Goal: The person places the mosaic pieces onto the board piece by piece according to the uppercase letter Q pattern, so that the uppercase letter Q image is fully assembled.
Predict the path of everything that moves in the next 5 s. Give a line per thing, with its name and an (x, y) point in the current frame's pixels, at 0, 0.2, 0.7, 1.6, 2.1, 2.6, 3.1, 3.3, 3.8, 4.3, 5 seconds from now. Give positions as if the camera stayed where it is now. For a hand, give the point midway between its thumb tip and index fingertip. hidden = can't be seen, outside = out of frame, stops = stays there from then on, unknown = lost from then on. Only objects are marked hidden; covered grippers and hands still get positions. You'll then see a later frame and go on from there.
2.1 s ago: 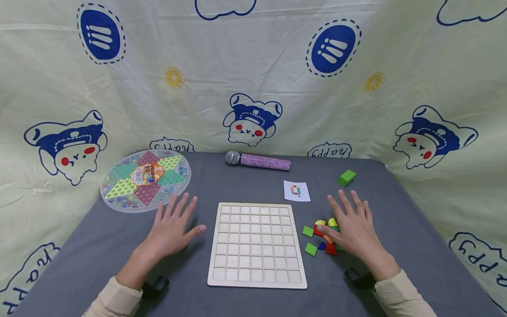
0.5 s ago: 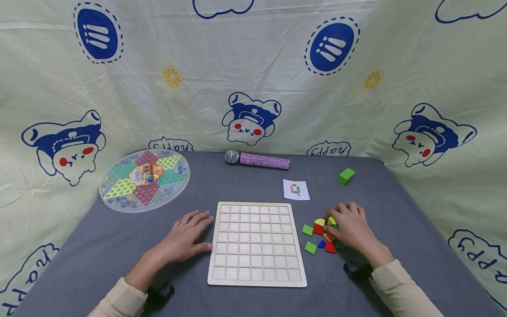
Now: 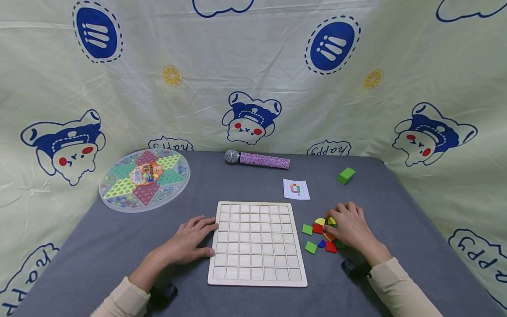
yellow quarter-circle mosaic piece: (320, 221) (320, 221) (320, 221) (320, 220) (311, 218) (288, 215) (266, 215) (259, 214) (249, 215) (245, 215) (245, 217)
right hand: (332, 222) (332, 222) (332, 222) (331, 221) (322, 217) (299, 214) (276, 213) (270, 213) (259, 212) (256, 214) (256, 216)

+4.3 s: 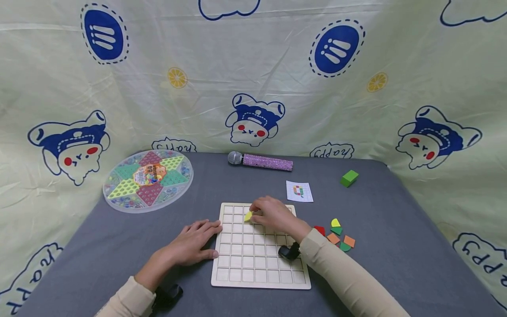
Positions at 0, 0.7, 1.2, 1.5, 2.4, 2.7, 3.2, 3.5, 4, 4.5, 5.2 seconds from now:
right hand: (259, 215) (260, 218) (259, 218) (260, 217) (300, 216) (315, 222) (325, 228) (326, 230) (328, 231) (330, 232) (328, 226)

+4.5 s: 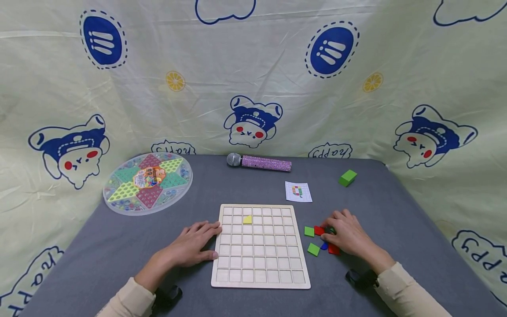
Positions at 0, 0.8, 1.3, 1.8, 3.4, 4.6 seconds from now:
red square mosaic piece: (319, 231) (316, 226) (299, 222) (277, 219) (258, 220) (258, 220)
right hand: (329, 231) (326, 226) (309, 223) (288, 219) (268, 218) (279, 216)

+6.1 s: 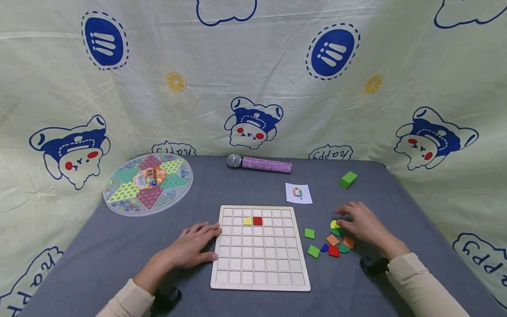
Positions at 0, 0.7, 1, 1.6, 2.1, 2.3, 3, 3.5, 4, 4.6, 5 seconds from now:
yellow quarter-circle mosaic piece: (334, 225) (334, 225) (334, 225) (329, 223) (326, 221) (326, 220) (325, 220) (317, 218) (296, 219) (273, 219) (267, 219)
right hand: (343, 217) (347, 220) (346, 220) (338, 220) (333, 221) (331, 221) (330, 221) (323, 220) (302, 220) (280, 219) (273, 220)

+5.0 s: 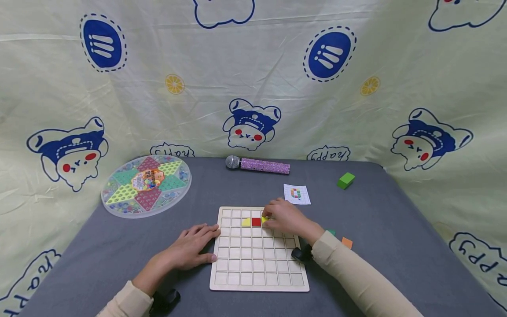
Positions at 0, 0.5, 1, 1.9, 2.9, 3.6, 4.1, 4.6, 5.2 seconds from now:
right hand: (272, 221) (272, 222) (272, 222) (270, 222) (299, 217) (328, 229) (340, 233) (346, 237) (339, 244)

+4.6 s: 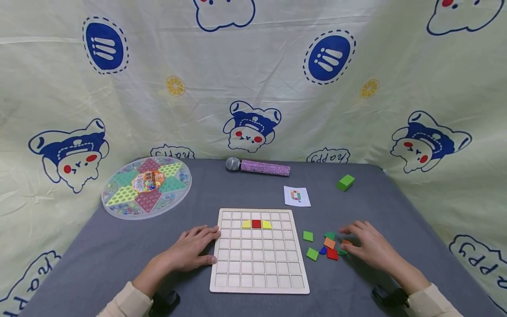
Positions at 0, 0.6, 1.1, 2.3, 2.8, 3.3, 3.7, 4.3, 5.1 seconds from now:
light green square mosaic piece: (312, 254) (312, 254) (312, 254) (312, 253) (313, 252) (308, 250) (293, 243) (273, 235) (267, 233)
right hand: (346, 238) (339, 246) (326, 252) (322, 253) (323, 252) (320, 249) (303, 243) (285, 234) (279, 233)

